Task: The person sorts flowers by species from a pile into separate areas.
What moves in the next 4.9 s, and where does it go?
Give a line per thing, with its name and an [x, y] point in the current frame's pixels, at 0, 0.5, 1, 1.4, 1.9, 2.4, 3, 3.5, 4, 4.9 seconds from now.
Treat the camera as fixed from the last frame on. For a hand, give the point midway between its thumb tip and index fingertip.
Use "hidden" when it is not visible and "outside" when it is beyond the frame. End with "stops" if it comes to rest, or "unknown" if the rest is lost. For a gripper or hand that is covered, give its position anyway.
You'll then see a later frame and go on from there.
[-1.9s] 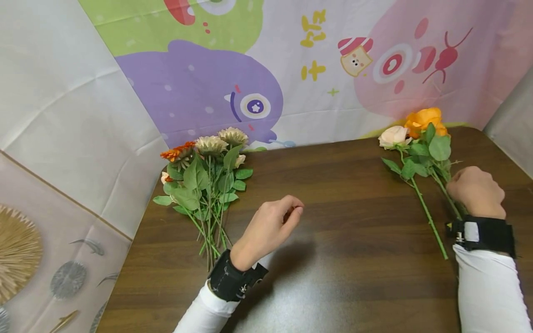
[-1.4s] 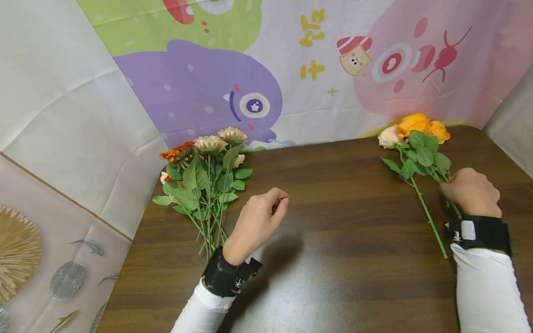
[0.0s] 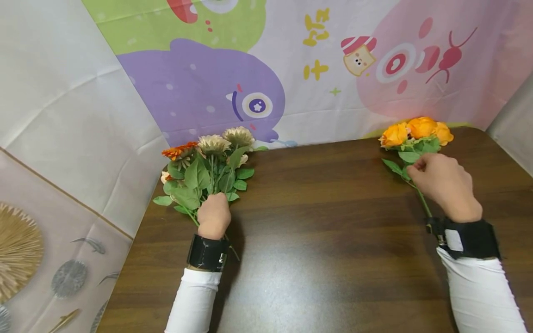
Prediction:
cream gerbera daisy: [234, 166] [235, 166] [235, 166] [238, 170] [238, 170] [236, 167] [251, 160] [292, 146] [332, 158] [314, 181]
left hand: [223, 208] [223, 206] [222, 207] [222, 207] [222, 216] [221, 213] [239, 213] [279, 215] [309, 233] [299, 231]
right hand: [403, 171] [398, 170] [396, 171] [395, 172] [391, 173] [389, 173] [381, 176] [340, 188] [311, 200] [313, 218]

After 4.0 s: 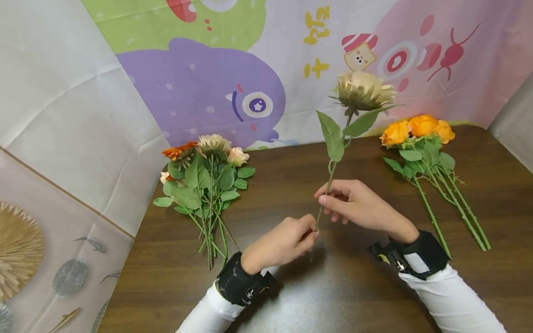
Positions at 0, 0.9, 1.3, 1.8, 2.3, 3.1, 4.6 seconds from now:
cream gerbera daisy: [336, 159] [316, 181] [312, 199] stops
cream gerbera daisy: [212, 169] [212, 169] [212, 169] [212, 169] [212, 169] [209, 169] [293, 174]
left hand: [310, 233] [301, 231] [295, 230] [257, 216] [216, 212] [207, 208] [297, 213]
right hand: [313, 200] [315, 218] [316, 225] [319, 225] [322, 220] [321, 219] [300, 213]

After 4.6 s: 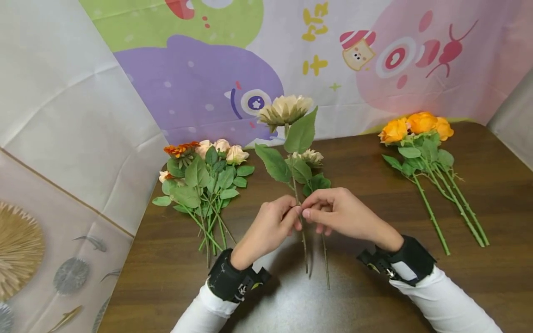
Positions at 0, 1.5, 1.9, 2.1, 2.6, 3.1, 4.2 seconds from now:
cream gerbera daisy: [291, 171] [327, 178] [327, 179] [325, 178] [322, 187] [319, 187] [315, 188]
left hand: [296, 211] [300, 212] [298, 212] [298, 212] [297, 213] [296, 213] [197, 211]
right hand: [299, 211] [325, 203] [323, 198] [322, 195] [316, 200] [308, 205] [306, 213]

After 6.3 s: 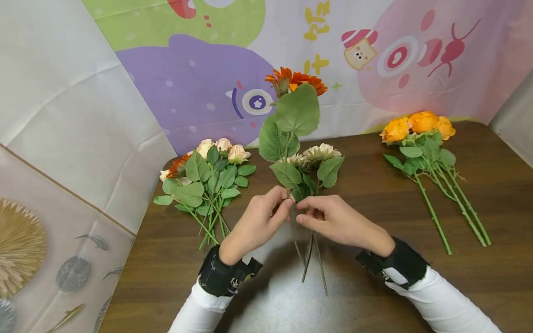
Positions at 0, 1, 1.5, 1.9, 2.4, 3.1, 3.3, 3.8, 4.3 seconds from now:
red-orange gerbera daisy: [288, 153] [318, 158] [339, 169] [340, 173] [322, 176] stops
red-orange gerbera daisy: [192, 187] [192, 187] [192, 187] [192, 187] [192, 187] [192, 187] [192, 187] [190, 185] [188, 171]
left hand: [287, 202] [288, 196] [290, 199] [292, 203] [294, 208] [247, 198] [218, 204] [212, 207] [206, 196]
right hand: [293, 215] [333, 203] [347, 206] [340, 213] [321, 218] [321, 214] [324, 208] [322, 206] [320, 208]

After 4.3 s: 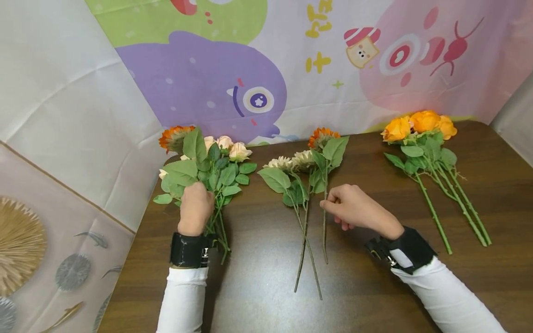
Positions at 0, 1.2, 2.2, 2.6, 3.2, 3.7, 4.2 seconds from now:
red-orange gerbera daisy: [189, 169] [338, 152] [342, 162] [345, 161] [341, 171] [343, 171] [346, 172]
left hand: [207, 195] [293, 195] [294, 200] [294, 201] [294, 203] [283, 204] [274, 203]
right hand: [321, 207] [331, 190] [336, 194] [339, 190] [337, 202] [341, 206] [341, 205]

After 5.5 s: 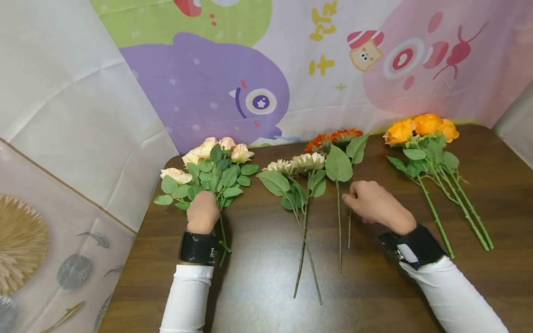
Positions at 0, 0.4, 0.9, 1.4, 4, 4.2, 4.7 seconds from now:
pale pink rosebud: [223, 162] [222, 164] [215, 157] [272, 135] hidden hidden [474, 169]
left hand: [213, 209] [209, 207] [212, 189] [277, 193] [270, 189] [270, 189] [238, 194]
right hand: [343, 200] [341, 201] [334, 198] [305, 204] unknown

